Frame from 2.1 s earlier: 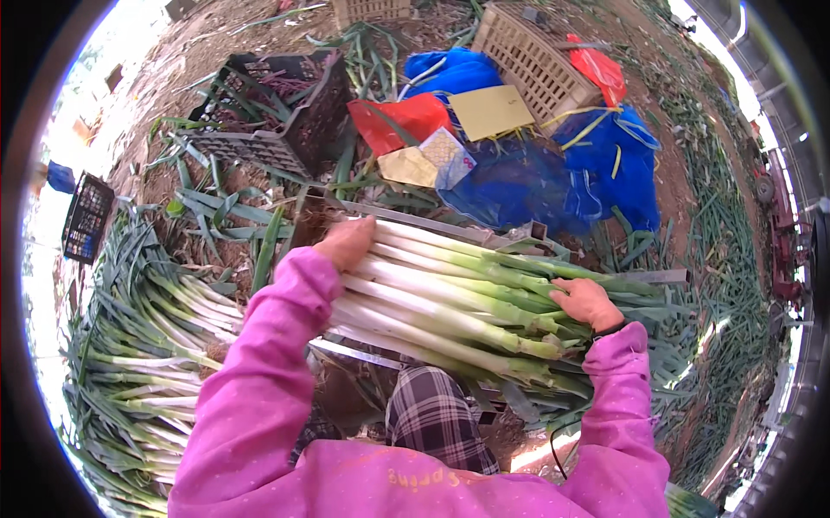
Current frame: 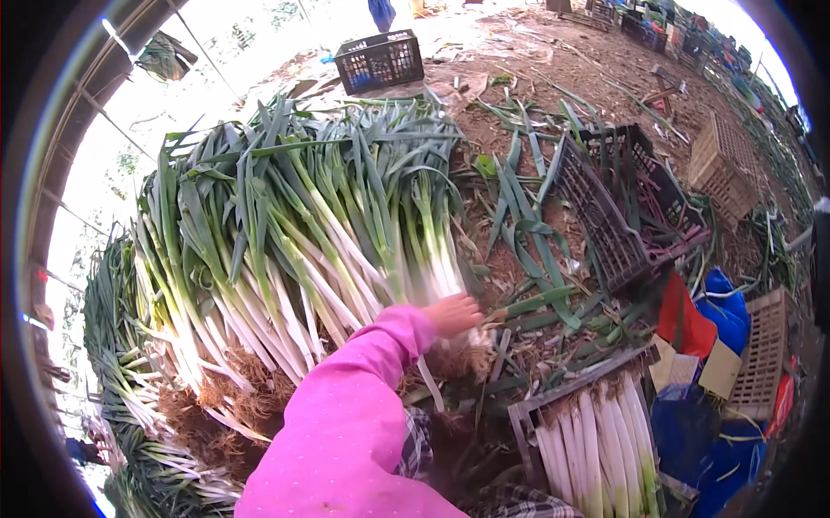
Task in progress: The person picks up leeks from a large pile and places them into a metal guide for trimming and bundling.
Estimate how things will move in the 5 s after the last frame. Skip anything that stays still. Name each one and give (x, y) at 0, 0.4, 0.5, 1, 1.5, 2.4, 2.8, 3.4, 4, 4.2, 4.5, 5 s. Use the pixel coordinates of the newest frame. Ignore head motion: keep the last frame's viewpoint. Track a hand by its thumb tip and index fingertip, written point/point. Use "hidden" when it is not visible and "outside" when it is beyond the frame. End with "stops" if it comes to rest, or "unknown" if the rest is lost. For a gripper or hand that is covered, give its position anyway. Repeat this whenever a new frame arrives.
small bunch of leeks: (434, 246) (444, 267) (441, 274) (341, 72) hidden (636, 514) (665, 502) (647, 472) (645, 459) (646, 462) (644, 462) (647, 449)
left hand: (458, 322)/(470, 315) (480, 337)/(490, 330) (485, 356)/(496, 350) unknown
right hand: outside/(644, 516) outside/(645, 516) outside/(645, 516) (624, 452)/(685, 423) unknown

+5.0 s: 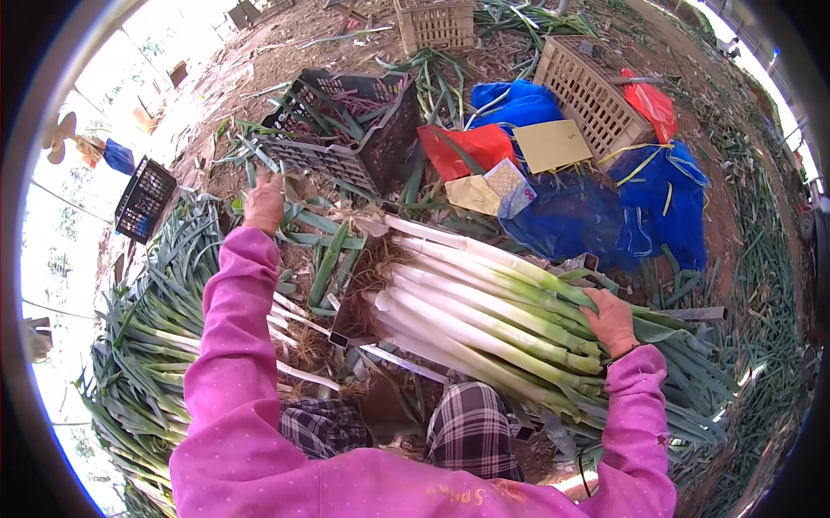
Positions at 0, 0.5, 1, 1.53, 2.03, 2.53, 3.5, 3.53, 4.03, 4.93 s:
small bunch of leeks: (512, 267) (521, 267) (523, 267) (525, 267) (537, 275) (534, 278) (558, 293) (563, 295) (533, 282) (533, 282)
left hand: (279, 179)/(278, 176) (366, 229)/(363, 225) (396, 255)/(406, 251) (270, 194)/(269, 189) (464, 248)/(474, 238) (432, 247)/(440, 242) (450, 254)/(444, 240) (448, 254)/(442, 240) (448, 297)/(463, 285) (431, 271)/(436, 243)
right hand: (585, 307)/(588, 288) (589, 307)/(593, 290) (588, 307)/(593, 289) (588, 306)/(592, 288) (602, 316)/(605, 296) (584, 298)/(581, 282) (700, 389)/(717, 363) (702, 393)/(719, 368) (568, 379)/(576, 346) (569, 347)/(588, 300)

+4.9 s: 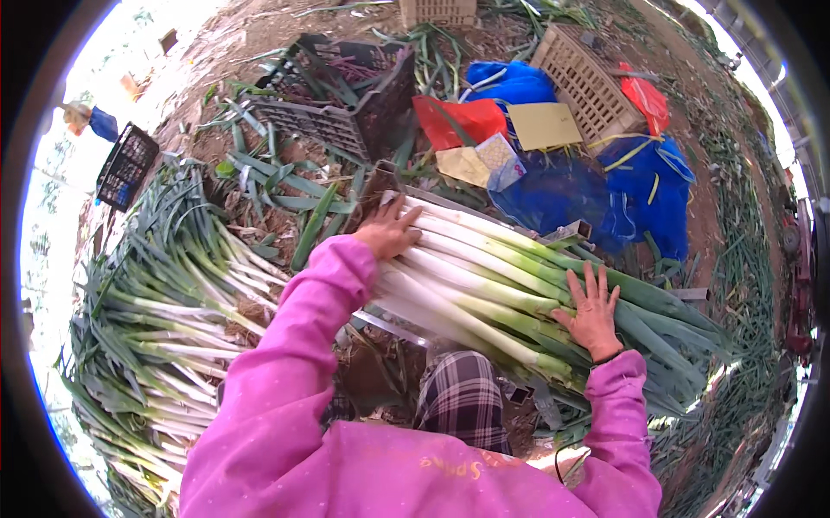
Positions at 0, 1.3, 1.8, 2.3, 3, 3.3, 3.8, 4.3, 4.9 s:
bunch of long leeks with roots: hidden hidden hidden (158, 415) (158, 415) (158, 415) (165, 424) (150, 423) (172, 404)
left hand: (415, 236)/(421, 209) (245, 286)/(252, 271) (270, 391)/(268, 385) outside (252, 466)/(244, 463) (199, 445)/(196, 451) (182, 463)/(189, 470) (166, 459)/(162, 453) (191, 426)/(184, 417)
right hand: (552, 316)/(570, 270) (581, 323)/(584, 294) unknown

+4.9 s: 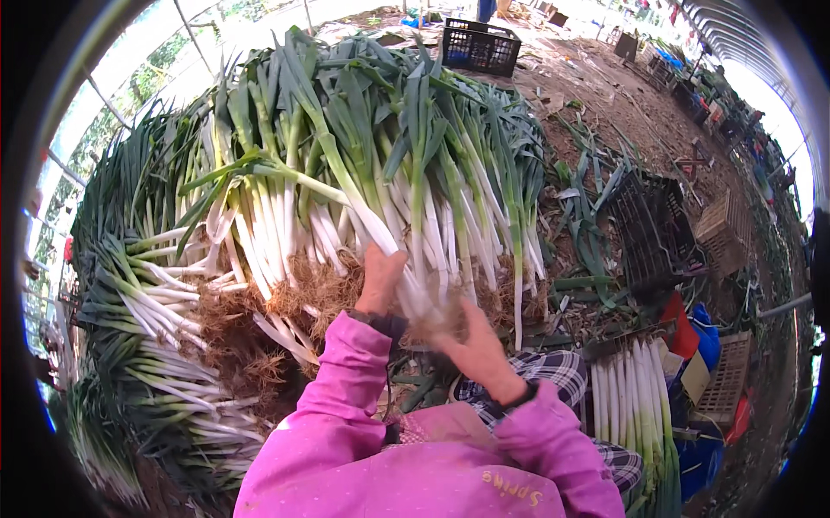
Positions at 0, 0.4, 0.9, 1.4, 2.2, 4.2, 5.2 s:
bunch of long leeks with roots: (348, 197) (379, 194) (410, 204) (408, 198) (440, 196) hidden (645, 422)
left hand: (403, 250)/(398, 234) (416, 263)/(399, 247) (437, 263)/(439, 265) (486, 282)/(493, 270) (475, 273)/(497, 262) unknown
right hand: (444, 326)/(460, 296) (434, 288)/(434, 286) (446, 296)/(446, 289) (442, 311)/(435, 299) (491, 288)/(465, 299) unknown

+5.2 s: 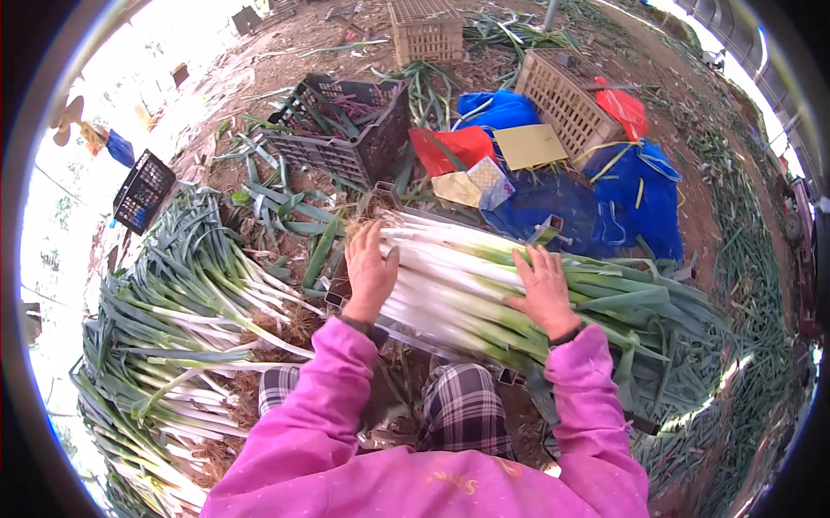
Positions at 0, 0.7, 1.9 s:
bunch of long leeks with roots: (493, 265) (531, 278) (491, 285)
left hand: (398, 244)/(381, 223) (451, 253)/(454, 233) (410, 328)/(418, 312)
right hand: (510, 295)/(517, 249) (659, 352)/(683, 311) (557, 361)/(540, 367)

